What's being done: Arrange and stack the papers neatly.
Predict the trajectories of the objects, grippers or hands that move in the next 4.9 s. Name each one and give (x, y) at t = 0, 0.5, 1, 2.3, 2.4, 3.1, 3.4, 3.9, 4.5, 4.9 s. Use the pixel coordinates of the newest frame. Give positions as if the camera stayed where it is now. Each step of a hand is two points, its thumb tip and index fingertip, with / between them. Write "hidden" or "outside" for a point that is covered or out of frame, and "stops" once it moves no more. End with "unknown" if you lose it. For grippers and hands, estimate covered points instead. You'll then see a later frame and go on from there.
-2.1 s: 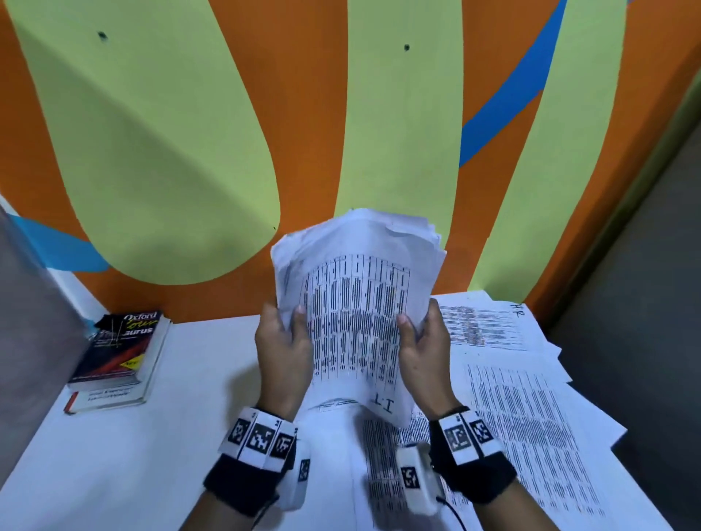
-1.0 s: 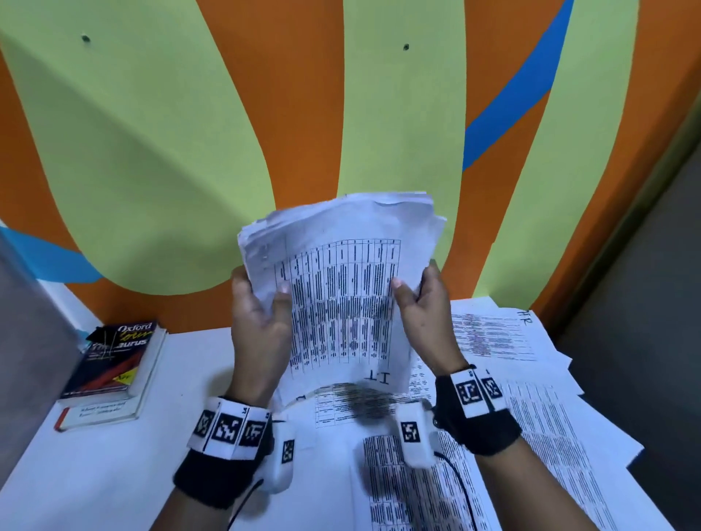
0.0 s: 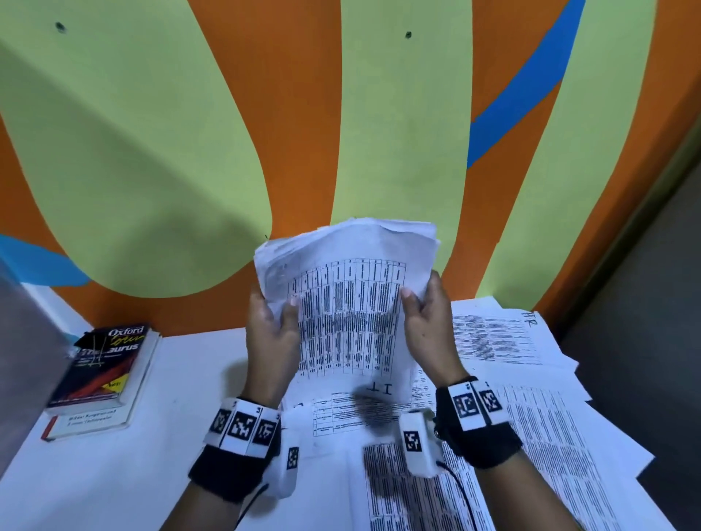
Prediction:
thick stack of printed papers: (346, 310) (341, 307) (246, 275) (272, 274) (277, 273) (289, 277) (290, 278) (301, 280) (298, 287) (303, 295)
printed sheets marked IT: (350, 414) (350, 414) (364, 386) (421, 456) (409, 466) (526, 474) (536, 475) (543, 378) (517, 358) (546, 297)
left hand: (295, 293)/(283, 278) (308, 313)/(301, 328) (231, 284)/(221, 282) (257, 288)/(249, 297) (264, 289)/(257, 300) (277, 290)/(268, 299) (277, 291)/(268, 297) (288, 289)/(277, 294) (284, 295)/(272, 292) (283, 298)/(278, 308)
right hand: (405, 287)/(408, 277) (394, 325)/(402, 307) (385, 430)/(372, 408) (450, 441)/(466, 435) (443, 456)/(465, 431) (572, 466)/(589, 466) (599, 472)/(599, 468) (575, 400)/(578, 400) (555, 377)/(556, 376) (585, 304)/(601, 290)

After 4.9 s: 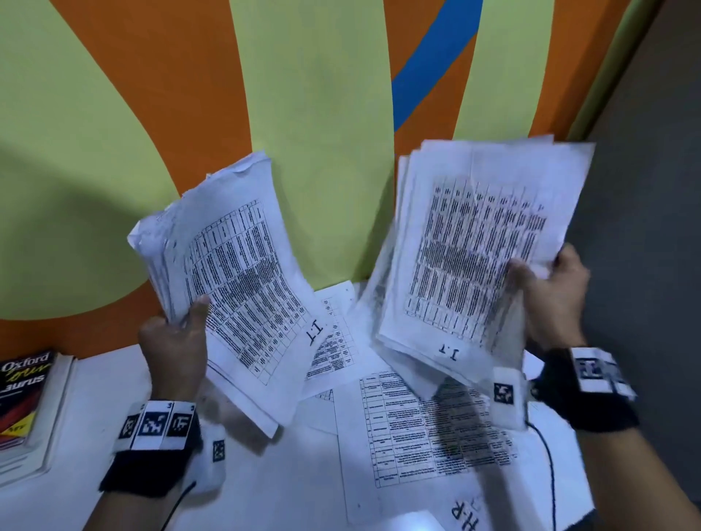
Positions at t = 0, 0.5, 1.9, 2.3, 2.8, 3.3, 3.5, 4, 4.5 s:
thick stack of printed papers: (232, 290) (267, 338) (311, 277) (311, 297) (304, 292) (298, 291) (294, 284) (299, 295) (305, 306)
printed sheets marked IT: (476, 261) (419, 271) (337, 273) hidden hidden hidden hidden hidden hidden
left hand: (208, 297)/(205, 310) (256, 320)/(253, 314) (273, 306)/(264, 298) (270, 298)/(241, 275) (252, 288)/(240, 269) (248, 285)/(228, 279) (238, 284)/(217, 276) (236, 255)/(217, 241) (231, 247)/(212, 236)
right hand: (515, 260)/(527, 245) (455, 274)/(446, 258) (379, 281)/(387, 255) (370, 280)/(399, 240) (366, 238)/(406, 183) (356, 269)/(369, 233) (359, 252)/(361, 244) (361, 275)/(371, 280) (368, 282)/(367, 280)

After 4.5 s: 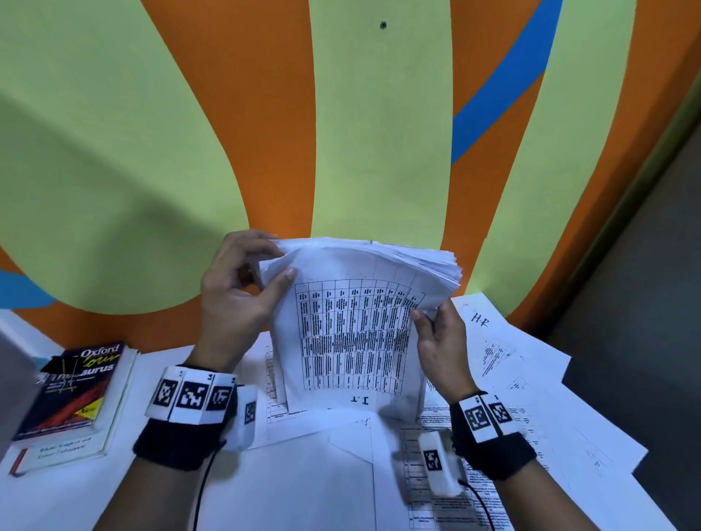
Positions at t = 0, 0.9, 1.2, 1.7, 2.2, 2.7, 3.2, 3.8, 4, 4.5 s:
thick stack of printed papers: (354, 328) (324, 298) (320, 312) (249, 304) (228, 284) (253, 296) (260, 299) (228, 290) (230, 293) (254, 295)
sheets with printed tables: (312, 418) (312, 418) (312, 418) (320, 373) (411, 388) (439, 427) (451, 426) (418, 401) (408, 405) (411, 395)
left hand: (294, 268)/(279, 256) (276, 273)/(256, 247) (280, 305)/(268, 297) (210, 293)/(207, 301) (195, 291)/(186, 293) (217, 301)/(211, 306) (218, 303)/(214, 308) (192, 296)/(189, 303) (189, 297)/(190, 307) (217, 297)/(212, 296)
right hand: (415, 310)/(416, 308) (384, 280)/(393, 261) (381, 295)/(384, 289) (363, 380)/(408, 347) (507, 402)/(520, 414) (503, 447)/(548, 431) (539, 447)/(547, 442) (453, 335)/(456, 316) (448, 346)/(450, 324) (463, 349)/(465, 341)

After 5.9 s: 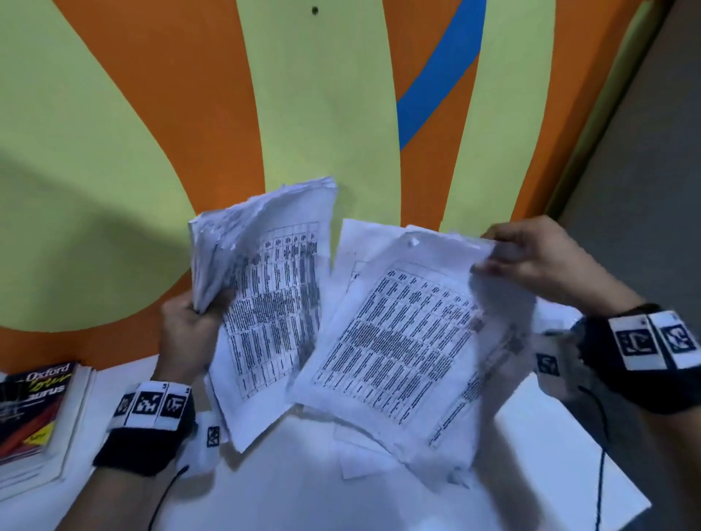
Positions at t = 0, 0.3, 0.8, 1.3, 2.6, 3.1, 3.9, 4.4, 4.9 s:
thick stack of printed papers: (266, 307) (291, 342) (312, 328) (309, 329) (272, 301) (235, 293) (238, 293) (233, 296) (201, 312)
sheets with printed tables: (405, 350) (342, 356) (319, 331) hidden hidden hidden hidden hidden hidden
printed sheets marked HR: (453, 357) (453, 357) (453, 357) (453, 357) (453, 357) (430, 379) (403, 396) (411, 372) (382, 421)
left hand: (235, 291)/(235, 304) (259, 318)/(270, 321) (281, 323)/(270, 322) (279, 332)/(260, 328) (239, 306)/(208, 343) (212, 303)/(194, 337) (218, 304)/(203, 338) (207, 303)/(183, 340) (176, 317)/(157, 355)
right hand: (472, 272)/(477, 258) (355, 234)/(356, 195) (335, 234)/(343, 225) (348, 314)/(371, 270) (380, 319)/(406, 295) (459, 379)/(505, 336) (433, 375)/(493, 357) (456, 347)/(467, 349) (425, 377)/(441, 354)

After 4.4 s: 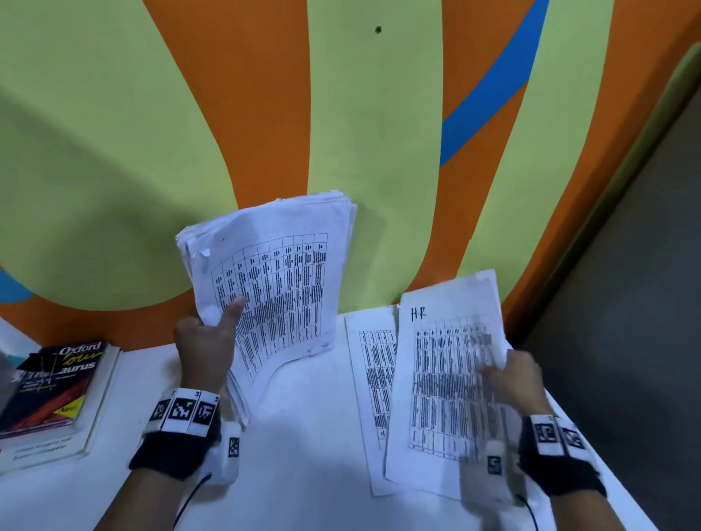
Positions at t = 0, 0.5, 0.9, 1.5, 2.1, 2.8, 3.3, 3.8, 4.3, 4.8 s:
thick stack of printed papers: (269, 293) (239, 305) (207, 332) (262, 432) (313, 364) (305, 364) (317, 381) (321, 357) (316, 375) (314, 370)
printed sheets marked HR: (449, 385) (416, 431) (439, 457) outside hidden hidden hidden hidden hidden hidden
left hand: (244, 298)/(220, 331) (215, 308)/(196, 342) (182, 323)/(176, 348) (261, 374)/(272, 365) (256, 364)/(235, 370) (227, 354)/(219, 338) (250, 359)/(228, 334) (250, 348)/(226, 326) (242, 352)/(215, 329) (240, 306)/(238, 306)
right hand: (479, 367)/(489, 370) (443, 394)/(461, 372) (460, 348)/(457, 340) (369, 360)/(359, 349) (366, 337)/(392, 284) (370, 326)/(372, 311) (391, 300)/(388, 255) (382, 328)/(398, 290) (377, 356)/(374, 351) (373, 326)/(372, 324)

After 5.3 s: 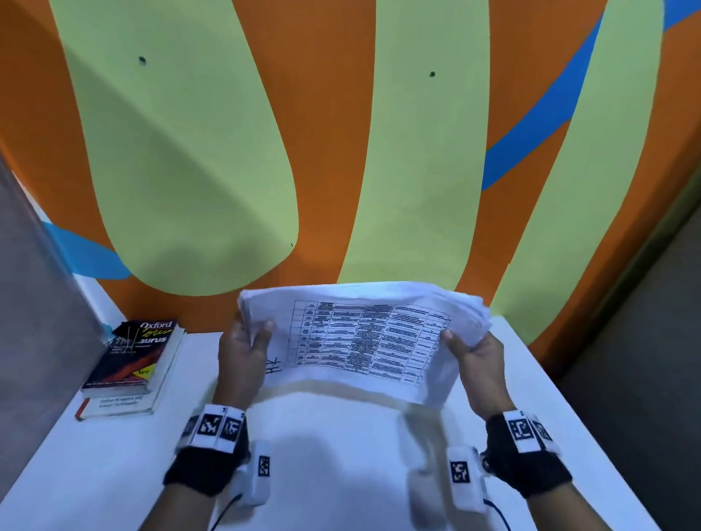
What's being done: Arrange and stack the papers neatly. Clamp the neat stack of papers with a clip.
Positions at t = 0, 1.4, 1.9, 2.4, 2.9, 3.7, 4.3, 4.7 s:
thick stack of printed papers: (361, 342) (357, 325) (353, 299) (360, 312) (328, 336) outside outside (56, 374)
black binder clip: (125, 331) (125, 331) (125, 331) (125, 331) (125, 331) (125, 331) (115, 333) (217, 323)
left hand: (273, 319)/(267, 320) (329, 281)/(327, 271) (299, 268)/(290, 253) (310, 293)/(301, 276) (296, 313)/(289, 311) outside outside (6, 351)/(12, 369)
right hand: (443, 333)/(445, 323) (377, 293)/(377, 282) (399, 282)/(405, 267) (405, 306)/(411, 295) (382, 319)/(379, 314) (142, 348)/(118, 333) (129, 343)/(123, 338) (213, 319)/(230, 290)

